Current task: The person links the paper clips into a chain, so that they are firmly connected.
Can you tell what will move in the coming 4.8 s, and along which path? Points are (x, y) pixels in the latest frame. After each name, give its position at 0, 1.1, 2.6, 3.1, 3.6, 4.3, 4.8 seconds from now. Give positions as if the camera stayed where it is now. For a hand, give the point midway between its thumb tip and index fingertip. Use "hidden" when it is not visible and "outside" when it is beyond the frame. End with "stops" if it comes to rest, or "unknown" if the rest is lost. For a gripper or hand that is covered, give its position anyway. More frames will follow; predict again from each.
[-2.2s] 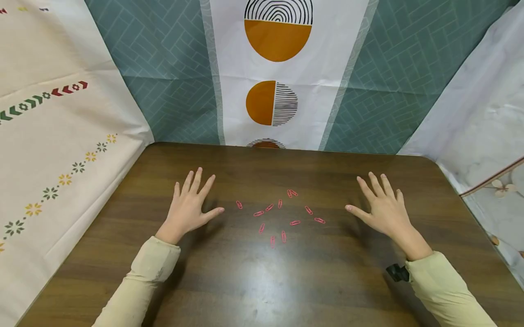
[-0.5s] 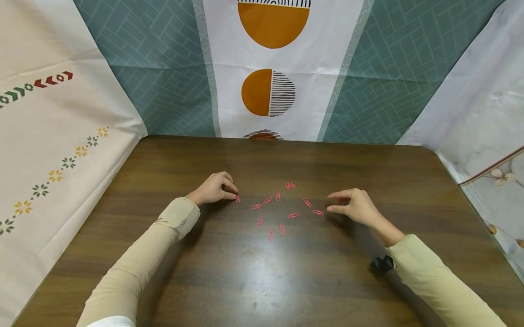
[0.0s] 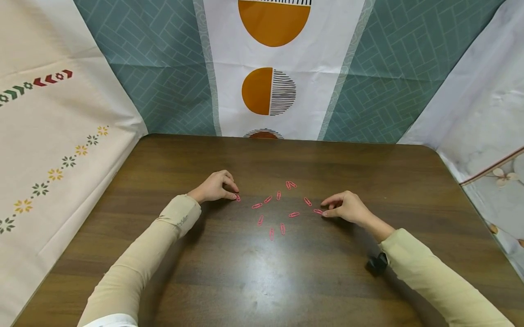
pink paper clip: (237, 198) (239, 196) (247, 192) (255, 193) (263, 194) (271, 194) (276, 196)
pink paper clip: (318, 212) (319, 212) (322, 205) (316, 199) (308, 195) (291, 192) (284, 193)
left hand: (234, 196) (233, 198) (241, 192) (248, 193) (257, 194) (265, 194) (269, 197)
right hand: (320, 211) (318, 214) (319, 200) (318, 200) (311, 198) (295, 194) (287, 196)

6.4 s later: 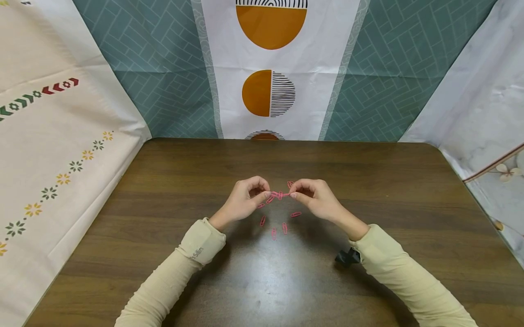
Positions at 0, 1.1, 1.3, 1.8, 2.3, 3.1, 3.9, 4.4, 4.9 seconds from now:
left hand: (267, 194) (274, 198) (273, 200) (274, 199) (273, 201) (274, 199) (271, 193) (269, 199) (280, 195)

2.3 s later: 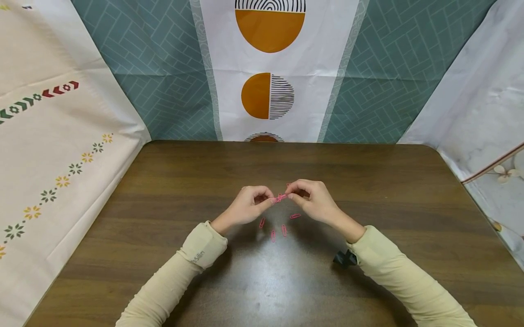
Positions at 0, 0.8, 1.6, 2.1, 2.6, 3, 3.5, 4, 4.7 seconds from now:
left hand: (272, 202) (273, 200) (270, 195) (268, 201) (279, 197) (282, 197) (274, 197) stops
right hand: (285, 196) (284, 198) (283, 202) (285, 197) (285, 196) (285, 195) (298, 207) (298, 217) (296, 218)

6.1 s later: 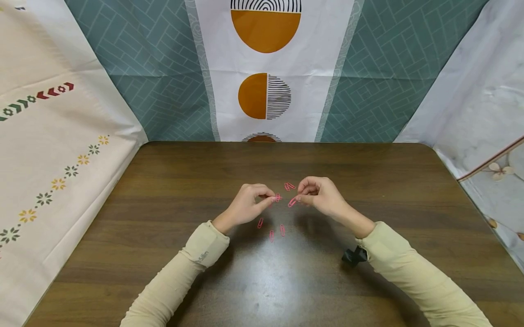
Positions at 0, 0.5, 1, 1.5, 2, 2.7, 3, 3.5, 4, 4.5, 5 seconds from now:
pink paper clip: hidden hidden hidden hidden hidden (284, 206) (283, 207) (278, 208) (273, 209) stops
pink paper clip: (292, 202) (289, 205) (287, 206) (288, 206) (288, 198) (286, 196) (285, 197) (284, 196) (280, 199) stops
right hand: (295, 197) (292, 200) (289, 200) (290, 200) (292, 193) (288, 193) (288, 194) (287, 194) (297, 195) (304, 198) (305, 202)

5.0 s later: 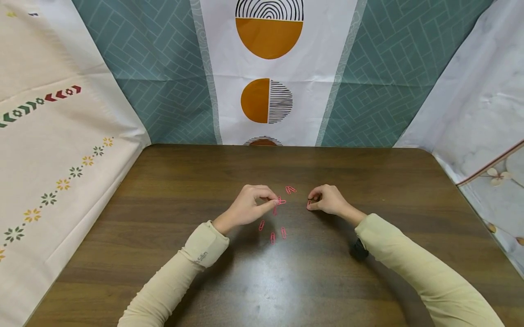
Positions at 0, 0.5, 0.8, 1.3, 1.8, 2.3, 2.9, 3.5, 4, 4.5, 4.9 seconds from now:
pink paper clip: (275, 212) (273, 210) (273, 211) (274, 211) (275, 211) (277, 209) (279, 208) (280, 208) (278, 208) (280, 208) (289, 206)
pink paper clip: (309, 204) (311, 204) (312, 205) (310, 204) (308, 201) (302, 197) (296, 194) (292, 195) stops
left hand: (276, 204) (275, 205) (273, 205) (274, 205) (276, 204) (278, 202) (281, 198) (281, 198) (279, 200) (280, 200) (284, 196)
right hand: (306, 205) (308, 205) (312, 203) (312, 203) (308, 201) (303, 198) (297, 195) (291, 197) (294, 196) stops

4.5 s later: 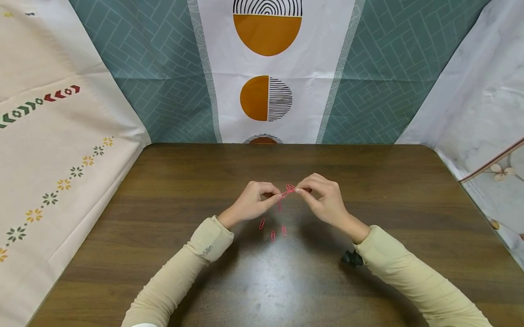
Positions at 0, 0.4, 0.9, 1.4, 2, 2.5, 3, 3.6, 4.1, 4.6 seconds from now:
pink paper clip: (291, 191) (290, 191) (289, 192) (289, 193) (285, 193) (280, 193) (274, 193) (269, 194) stops
left hand: (279, 199) (284, 195) (285, 195) (284, 195) (279, 196) (274, 196) (268, 197) stops

